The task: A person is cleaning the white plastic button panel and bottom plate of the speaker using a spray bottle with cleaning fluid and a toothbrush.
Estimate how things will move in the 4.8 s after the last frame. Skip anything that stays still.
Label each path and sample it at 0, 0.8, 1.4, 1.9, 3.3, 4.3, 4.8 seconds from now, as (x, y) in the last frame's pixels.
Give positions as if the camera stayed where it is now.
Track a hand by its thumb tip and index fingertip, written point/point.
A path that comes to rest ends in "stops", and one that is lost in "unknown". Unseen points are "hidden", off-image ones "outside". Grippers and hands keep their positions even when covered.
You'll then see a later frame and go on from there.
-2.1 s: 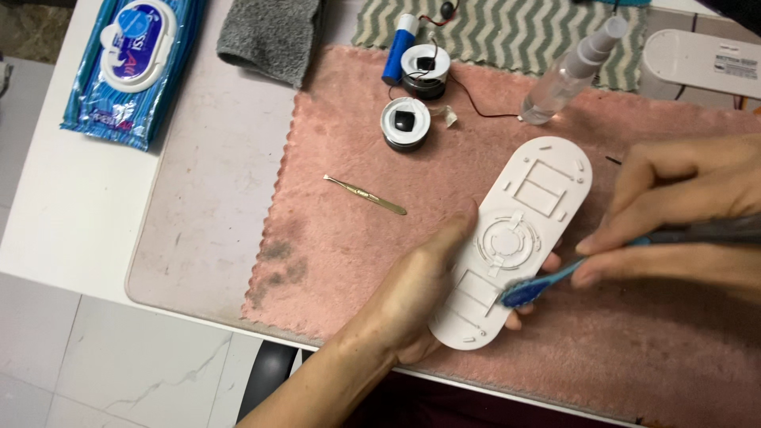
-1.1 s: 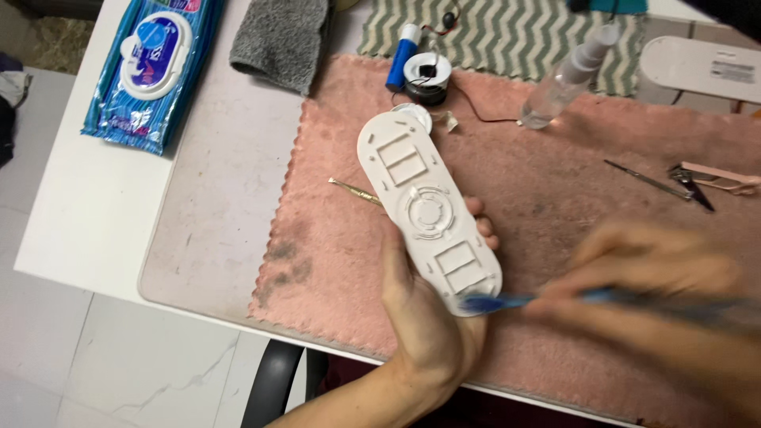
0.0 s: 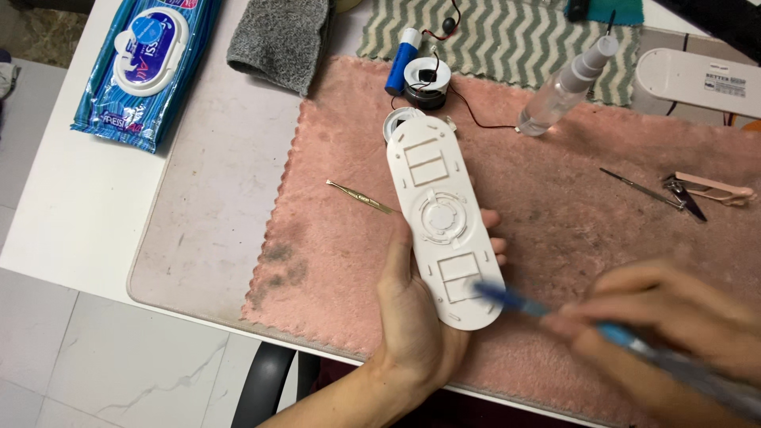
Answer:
white oval plastic button panel: (442, 219) (444, 222) (427, 212) (417, 206) (421, 213) (491, 234) (501, 247)
blue and gray toothbrush: (616, 333) (550, 346) (554, 373) (588, 362) (590, 337) (638, 327) (640, 308)
left hand: (403, 223)/(472, 195) (404, 241)/(483, 210) (386, 243)/(453, 195) (371, 228)/(442, 183) (381, 229)/(446, 193) (450, 224)/(520, 227) (454, 230)/(513, 244)
right hand: (548, 331)/(555, 320) (492, 308)/(519, 336) (487, 331)/(519, 367) (508, 334)/(531, 353) (521, 292)/(537, 325) (548, 310)/(557, 320) (550, 303)/(561, 296)

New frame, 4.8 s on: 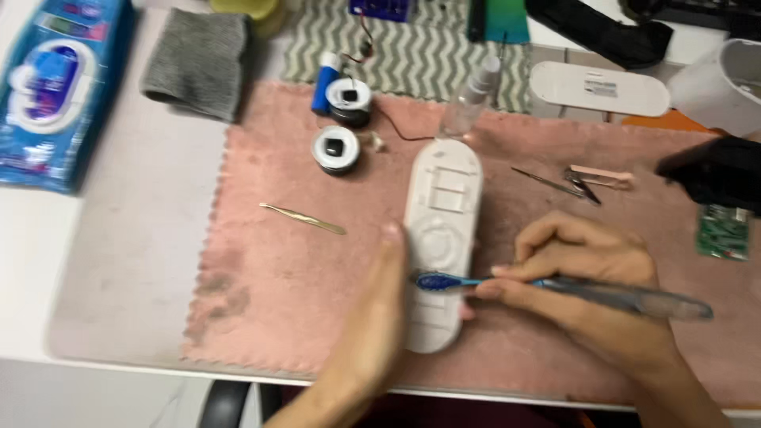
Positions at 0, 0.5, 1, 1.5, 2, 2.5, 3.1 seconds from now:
white oval plastic button panel: (440, 245) (456, 255) (444, 253) (435, 241) (442, 239) (472, 284) (477, 284)
blue and gray toothbrush: (559, 285) (578, 243) (595, 253) (587, 293) (631, 269) (640, 283) (645, 251)
left hand: (393, 234)/(453, 241) (400, 234)/(491, 251) (380, 231)/(470, 225) (409, 224)/(450, 212) (446, 242)/(458, 222) (481, 288)/(487, 246) (484, 285)/(493, 245)
right hand: (486, 292)/(494, 284) (510, 235)/(520, 229) (529, 243)/(540, 237) (521, 307)/(524, 296) (572, 267)/(578, 257) (578, 288)/(576, 271) (575, 259)/(569, 253)

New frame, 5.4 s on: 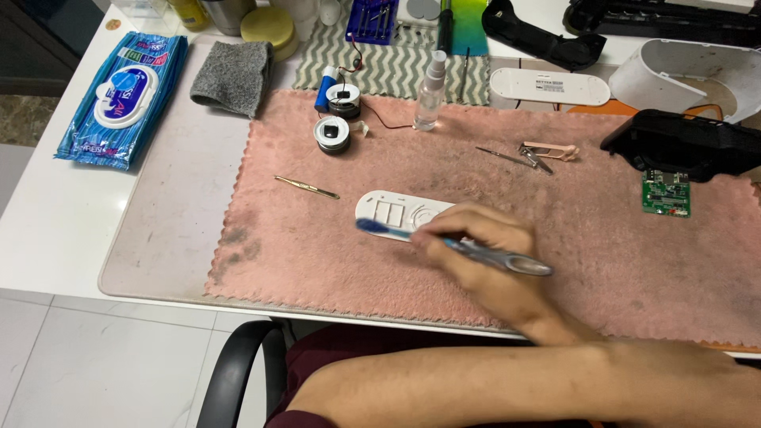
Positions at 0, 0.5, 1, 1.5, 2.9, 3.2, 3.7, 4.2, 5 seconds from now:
white oval plastic button panel: (423, 219) (423, 219) (423, 219) (427, 220) (394, 201) (395, 201) (405, 206) (409, 211) (414, 215)
blue and gray toothbrush: (454, 245) (447, 231) (426, 232) (568, 190) (410, 190) (401, 183) (431, 185) (487, 223) (487, 220)
right hand: (419, 240)/(422, 233) (410, 231)/(413, 225) (396, 232)/(396, 221) (546, 184)/(543, 171) (392, 221)/(382, 212) (386, 216)/(375, 208) (410, 213)/(406, 213) (460, 237)/(466, 241) (469, 241)/(455, 231)

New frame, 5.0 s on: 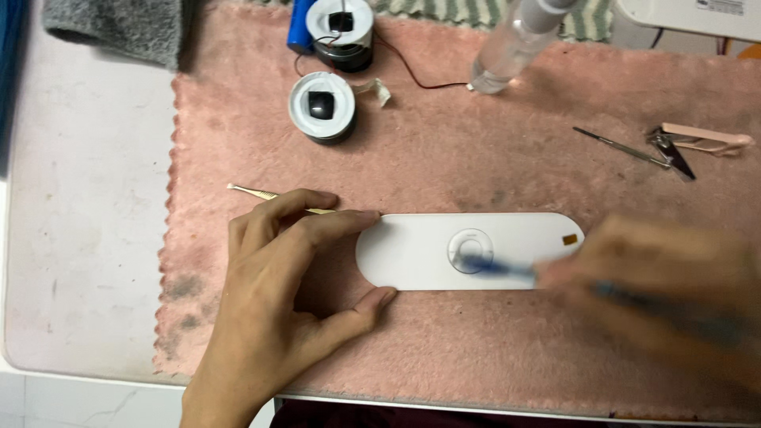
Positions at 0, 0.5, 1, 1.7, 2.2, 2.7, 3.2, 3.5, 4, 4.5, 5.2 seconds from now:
white oval plastic button panel: (471, 251) (470, 252) (476, 255) (482, 259) (482, 259) (482, 259) (485, 267) (491, 267) (512, 282) (503, 304) (512, 296)
blue and gray toothbrush: (606, 289) (685, 276) outside outside outside outside outside outside (749, 260) outside outside
small clear spray bottle: (515, 42) (515, 42) (515, 42) (528, 15) (519, 261) (692, 225) (573, 65) stops
left hand: (393, 306)/(372, 225) (389, 308)/(369, 226) (393, 316)/(368, 235) (274, 328)/(269, 284) (167, 360)/(149, 305) (365, 359)/(345, 279) (458, 333)/(478, 234) (456, 336)/(475, 258) (558, 375)/(532, 297) (570, 363)/(531, 304) (573, 345)/(535, 300)
right hand: (553, 291)/(534, 276) (625, 290)/(597, 280) (717, 267)/(721, 227) (490, 67)/outside (511, 296)/(495, 258) (675, 272)/(672, 186) (582, 79)/(591, 8) (756, 216)/outside (720, 280)/(732, 246) outside outside

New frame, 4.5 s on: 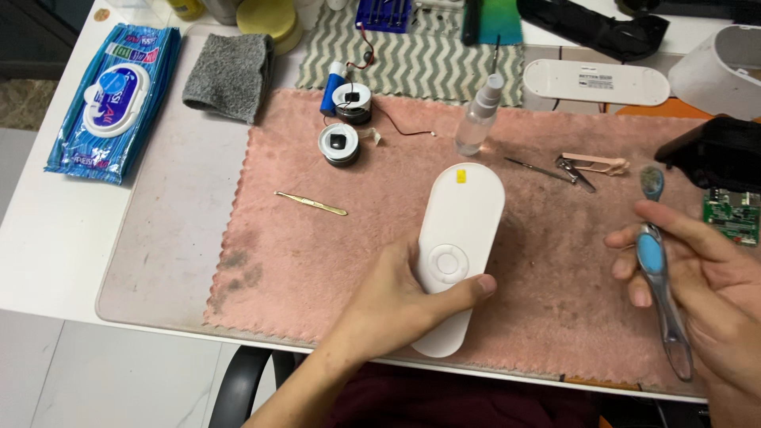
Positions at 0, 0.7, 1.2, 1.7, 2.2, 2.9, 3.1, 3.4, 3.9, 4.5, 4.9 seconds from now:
white oval plastic button panel: (451, 262) (458, 259) (464, 262) (452, 232) (439, 233) (441, 232) (438, 229) (437, 231) (439, 241) (444, 249) (449, 253)
blue and gray toothbrush: (654, 264) (714, 265) (629, 249) (548, 283) (504, 294) (491, 325) (510, 327) (526, 337) (551, 301) (610, 252) (541, 293)
left hand: (488, 287)/(471, 264) (493, 280)/(475, 263) (432, 220)/(503, 227) (415, 224)/(456, 220) (393, 213)/(451, 208) (409, 225)/(466, 223) (406, 225)/(462, 222) (406, 225)/(459, 217) (412, 232)/(463, 231) (416, 234)/(469, 241) (418, 230)/(462, 250)
right hand: (659, 258)/(641, 211) (691, 279)/(657, 249) (592, 254)/(578, 222) (508, 275)/(516, 266) (455, 291)/(465, 290) (449, 320)/(453, 320) (472, 318)/(476, 316) (483, 324)/(487, 323) (514, 296)/(515, 296) (546, 258)/(553, 272) (501, 277)/(499, 278)

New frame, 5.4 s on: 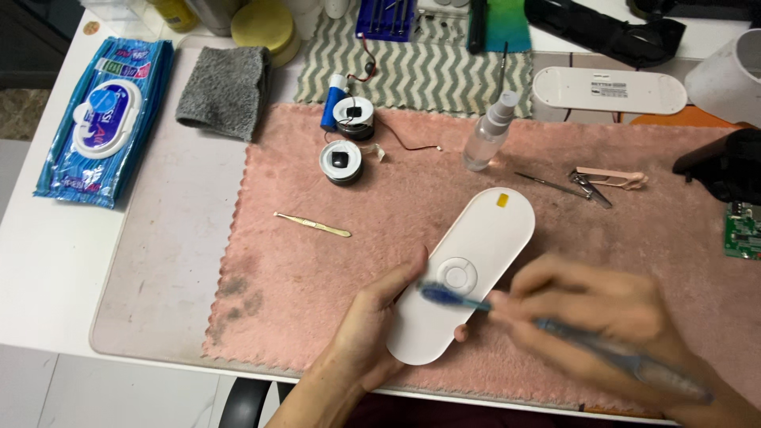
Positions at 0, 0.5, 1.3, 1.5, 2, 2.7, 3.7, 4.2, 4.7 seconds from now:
white oval plastic button panel: (458, 276) (458, 272) (454, 269) (455, 272) (454, 272) (473, 261) (460, 273) (471, 269) (473, 274)
blue and gray toothbrush: (554, 327) (571, 338) (568, 351) (557, 321) (607, 297) (728, 309) (535, 326) (604, 323) (674, 271)
left hand: (426, 255)/(473, 280) (424, 252)/(479, 272) (420, 251)/(475, 269) (423, 254)/(474, 266) (421, 251)/(478, 268) (490, 304)/(479, 220) (413, 341)/(379, 250) (418, 335)/(400, 272) (435, 339)/(410, 277)
right hand: (516, 309)/(511, 308) (531, 320)/(536, 321) (530, 337)/(525, 331) (506, 298)/(515, 298) (552, 288)/(561, 285) (667, 265)/(679, 252) (507, 305)/(503, 282) (553, 284)/(558, 273) (695, 283)/(643, 260)

